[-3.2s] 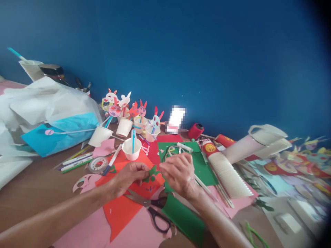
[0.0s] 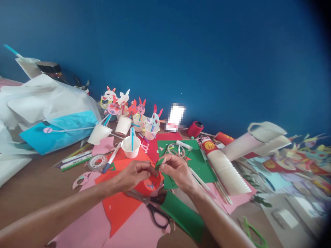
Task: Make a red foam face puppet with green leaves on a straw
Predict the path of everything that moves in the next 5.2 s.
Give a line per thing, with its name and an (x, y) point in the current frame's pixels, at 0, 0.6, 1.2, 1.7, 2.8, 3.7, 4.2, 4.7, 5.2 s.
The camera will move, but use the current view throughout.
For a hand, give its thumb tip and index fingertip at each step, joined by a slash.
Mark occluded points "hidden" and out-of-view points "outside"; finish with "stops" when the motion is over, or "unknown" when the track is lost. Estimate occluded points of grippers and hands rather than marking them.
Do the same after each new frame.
green foam leaf: (159, 164) (159, 180) (158, 160) (160, 175) (158, 172) (157, 172) (163, 173) (158, 162) (158, 161)
green foam leaf: hidden hidden hidden hidden hidden hidden (154, 166) (148, 159) (147, 159)
left hand: (151, 173)/(156, 177) (154, 179)/(151, 179) (152, 171)/(153, 169) (155, 180)/(155, 178) (156, 178)/(153, 173) (156, 178)/(153, 173) (156, 175)/(152, 175) (152, 166)/(150, 166) (152, 166)/(153, 164)
right hand: (161, 166)/(161, 166) (157, 174)/(155, 173) (170, 160)/(168, 160) (171, 153)/(172, 157) (159, 168)/(164, 174) (158, 168)/(161, 172) (159, 163)/(158, 164) (155, 170)/(155, 167) (152, 167)/(151, 168)

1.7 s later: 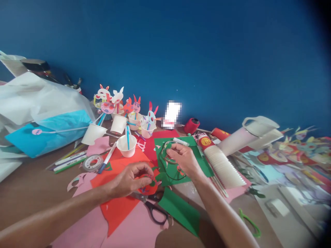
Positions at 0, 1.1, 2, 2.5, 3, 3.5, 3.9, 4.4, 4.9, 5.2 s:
red foam face with green eyes: (149, 186) (149, 185) (149, 185) (148, 183) (146, 176) (147, 175) stops
green foam leaf: (156, 173) (154, 170) (153, 170) (159, 171) (154, 160) (154, 159) (155, 159) (153, 156) stops
green foam leaf: hidden hidden hidden (151, 164) (144, 157) (143, 157) (145, 158) (142, 156) stops
left hand: (152, 178)/(151, 176) (152, 176)/(149, 171) (153, 176)/(149, 171) (152, 173)/(149, 173) (148, 164)/(146, 165) (148, 164)/(149, 162) (146, 166)/(148, 166) (147, 163)/(145, 167) stops
right hand: (167, 150)/(168, 155) (155, 166)/(160, 172) (154, 166)/(158, 170) (155, 161)/(154, 162) (151, 168)/(151, 165) (149, 166)/(148, 166) (151, 164)/(149, 165) (164, 154)/(158, 161) (153, 164)/(155, 168) (152, 165)/(156, 169)

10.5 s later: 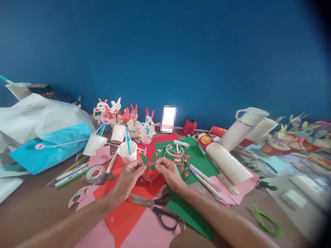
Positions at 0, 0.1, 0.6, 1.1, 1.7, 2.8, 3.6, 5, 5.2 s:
red foam face with green eyes: (150, 173) (150, 173) (149, 173) (152, 165) (153, 162) (154, 154) (160, 146) (150, 157) (150, 159)
green foam leaf: (154, 158) (153, 158) (154, 158) (159, 151) (160, 149) (161, 142) (168, 134) (156, 145) (155, 146)
green foam leaf: (144, 159) (144, 159) (144, 158) (149, 150) (150, 147) (151, 140) (158, 132) (146, 144) (145, 145)
left hand: (148, 166)/(145, 171) (148, 166)/(145, 171) (148, 166)/(145, 171) (143, 164)/(145, 170) (147, 167)/(145, 172) (146, 163)/(144, 170) (145, 161)/(147, 161) (146, 163)/(144, 167) (147, 163)/(144, 166)
right hand: (156, 165)/(157, 167) (156, 164)/(157, 167) (156, 164)/(156, 168) (160, 158)/(160, 161) (162, 155)/(161, 160) (161, 155)/(163, 160) (168, 148)/(169, 152) (159, 158)/(160, 162) (157, 158)/(159, 163)

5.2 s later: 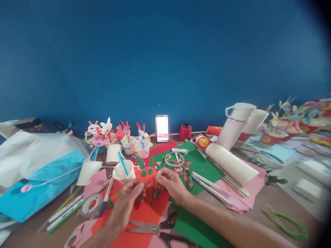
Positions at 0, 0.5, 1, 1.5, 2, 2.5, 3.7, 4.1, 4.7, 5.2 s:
red foam face with green eyes: (147, 177) (147, 178) (148, 178) (148, 177) (149, 177) (149, 177) (152, 174) (156, 163) (157, 161) (155, 172)
green foam leaf: (151, 162) (151, 163) (152, 163) (152, 162) (153, 162) (153, 162) (157, 159) (164, 150) (165, 147) (164, 152)
green foam leaf: (141, 163) (141, 164) (141, 164) (142, 163) (143, 163) (143, 163) (147, 159) (154, 148) (155, 145) (153, 152)
white paper cup with blue straw: (124, 172) (124, 172) (124, 172) (124, 172) (124, 172) (124, 172) (124, 172) (124, 172) (124, 175) (136, 179)
left hand: (145, 183)/(143, 186) (144, 184)/(141, 190) (144, 184)/(142, 190) (144, 185)/(143, 191) (144, 184)/(143, 193) (144, 185)/(143, 193) (145, 185)/(146, 192) (109, 164)/(111, 165) (122, 156)/(122, 154) (133, 155)/(134, 154)
right hand: (155, 176)/(158, 180) (156, 175)/(158, 180) (156, 176)/(158, 180) (156, 174)/(159, 180) (157, 174)/(160, 178) (157, 174)/(159, 179) (159, 171)/(162, 174) (164, 162)/(166, 166) (166, 159)/(168, 163) (166, 164)/(165, 166)

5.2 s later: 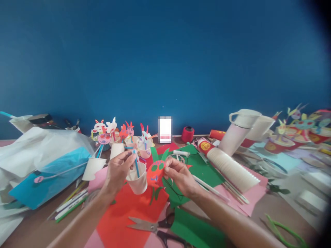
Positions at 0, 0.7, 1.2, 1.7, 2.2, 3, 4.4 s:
red foam face with green eyes: (156, 173) (163, 156) (163, 161) (165, 159) (164, 157) (161, 156) (157, 161)
green foam leaf: (165, 154) (174, 150) (175, 154) (178, 154) (176, 151) (171, 144) (165, 148)
green foam leaf: (155, 154) (165, 142) (168, 147) (172, 147) (171, 144) (161, 140) (153, 146)
white paper cup with blue straw: (137, 178) (162, 187) (166, 187) (164, 190) (159, 195) (152, 202) (151, 203)
left hand: (136, 155)/(137, 154) (154, 161)/(152, 162) (157, 166)/(154, 165) (160, 172)/(163, 171) (158, 167)/(161, 167) (159, 170)/(159, 173) (158, 170)/(155, 179)
right hand: (167, 167)/(166, 168) (172, 159)/(171, 160) (171, 173)/(168, 165) (172, 176)/(167, 167) (169, 162)/(167, 164) (169, 159)/(169, 160) (166, 163)/(164, 164)

